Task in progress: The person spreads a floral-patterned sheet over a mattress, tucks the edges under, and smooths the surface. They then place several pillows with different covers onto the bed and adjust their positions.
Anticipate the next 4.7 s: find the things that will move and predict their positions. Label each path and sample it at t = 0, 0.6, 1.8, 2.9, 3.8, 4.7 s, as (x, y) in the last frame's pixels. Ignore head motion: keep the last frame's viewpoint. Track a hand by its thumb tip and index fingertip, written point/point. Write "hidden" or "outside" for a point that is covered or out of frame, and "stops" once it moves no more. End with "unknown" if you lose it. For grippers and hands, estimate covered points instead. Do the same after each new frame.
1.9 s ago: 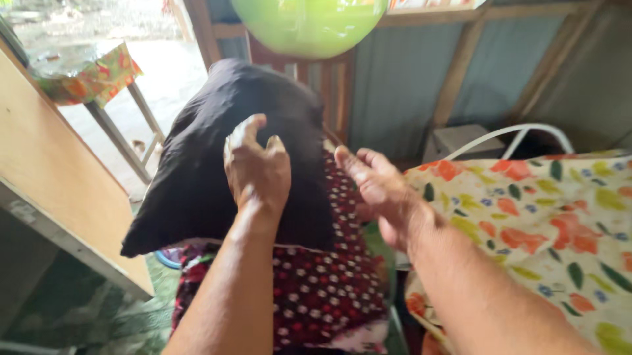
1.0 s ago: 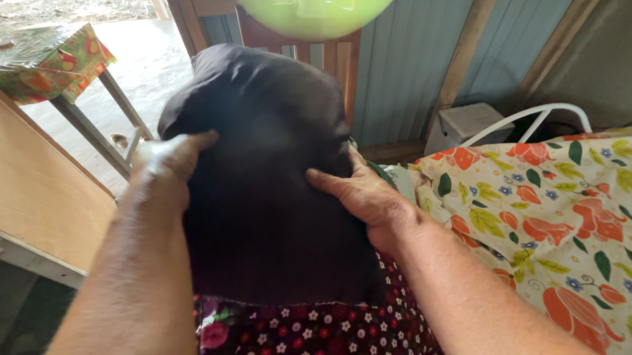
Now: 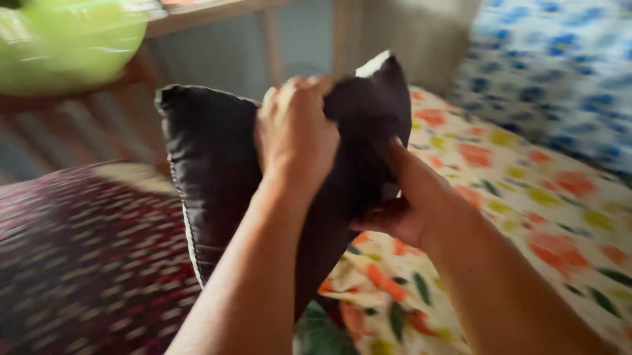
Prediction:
dark purple and white pillow: (281, 177) (502, 257) outside outside stops
left hand: (325, 116)/(333, 80) (602, 291)/(610, 290) outside outside (266, 222)/(244, 218) (125, 262)/(50, 285)
right hand: (394, 149)/(378, 167) (582, 275)/(580, 271) outside outside (328, 232)/(334, 205) (201, 232)/(233, 218)

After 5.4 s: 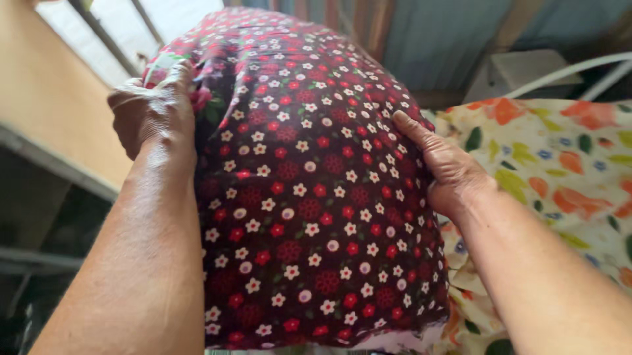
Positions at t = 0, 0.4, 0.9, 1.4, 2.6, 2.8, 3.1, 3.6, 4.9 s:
maroon floral pillow: (306, 187) (391, 222) outside outside hidden hidden hidden hidden hidden
left hand: (185, 71)/(152, 93) (296, 71)/(277, 82) outside/(596, 146) outside outside outside outside (464, 151)/(428, 127) (342, 79)/(295, 32)
right hand: (394, 119)/(381, 137) (552, 181)/(525, 166) outside unknown

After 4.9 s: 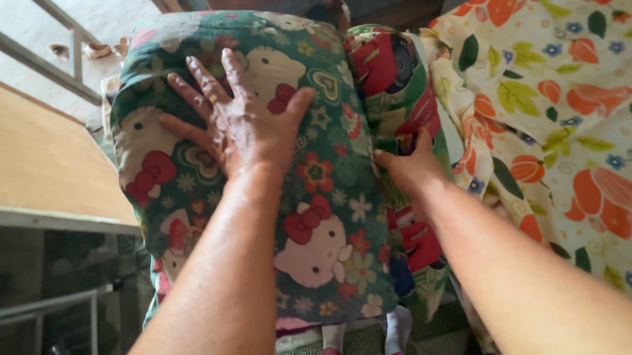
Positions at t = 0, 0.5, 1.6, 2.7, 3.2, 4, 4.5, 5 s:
teal Hello Kitty pillow: (257, 168) (260, 170) outside outside outside stops
green Cars-print pillow: (405, 168) (409, 162) outside outside outside stops
dark purple and white pillow: hidden hidden (307, 171) (307, 171) (307, 171) (307, 171) (307, 171) (282, 145)
left hand: (309, 99)/(223, 46) (272, 92)/(257, 80) unknown
right hand: (375, 152)/(408, 128) (390, 165)/(395, 165) unknown

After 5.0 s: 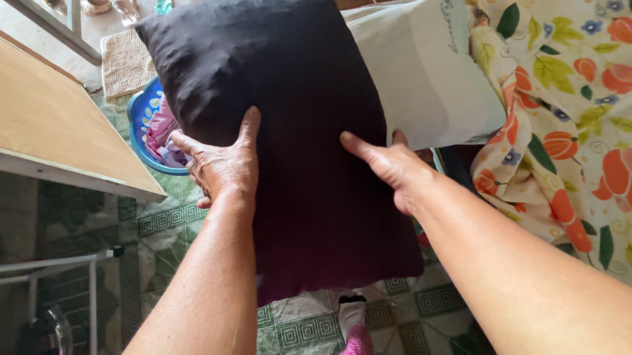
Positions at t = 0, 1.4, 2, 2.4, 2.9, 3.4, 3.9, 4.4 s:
dark purple and white pillow: (291, 148) outside outside outside outside stops
left hand: (258, 114)/(165, 140) outside unknown
right hand: (341, 136)/(402, 133) outside unknown

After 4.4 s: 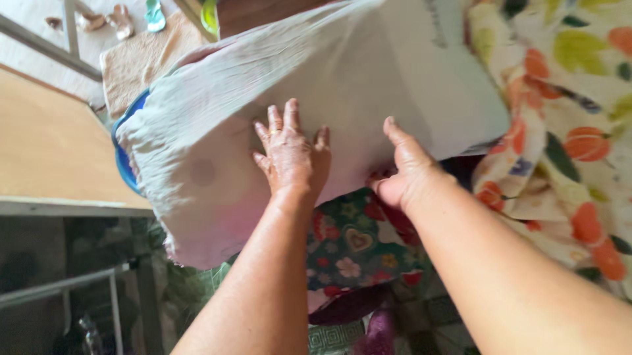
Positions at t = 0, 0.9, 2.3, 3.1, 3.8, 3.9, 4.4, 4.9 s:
large white pillow: (296, 123) (339, 111) hidden hidden hidden hidden hidden hidden
left hand: (325, 133)/(291, 101) (308, 97)/(291, 83) unknown
right hand: (387, 116)/(382, 134) (376, 99)/(359, 100) unknown

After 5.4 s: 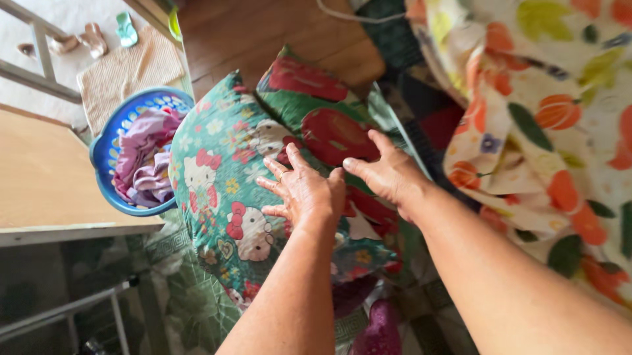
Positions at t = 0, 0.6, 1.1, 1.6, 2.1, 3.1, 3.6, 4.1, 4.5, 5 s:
teal Hello Kitty pillow: (257, 197) (254, 183) (263, 194) (513, 281) hidden hidden hidden hidden hidden hidden
green Cars-print pillow: (336, 143) (336, 143) (349, 138) hidden hidden hidden hidden hidden hidden hidden
left hand: (345, 170)/(285, 145) (321, 190)/(277, 147) (293, 162)/(280, 146) (500, 18)/outside unknown
right hand: (347, 166)/(375, 133) (353, 176)/(373, 167) (358, 168)/(358, 161) unknown

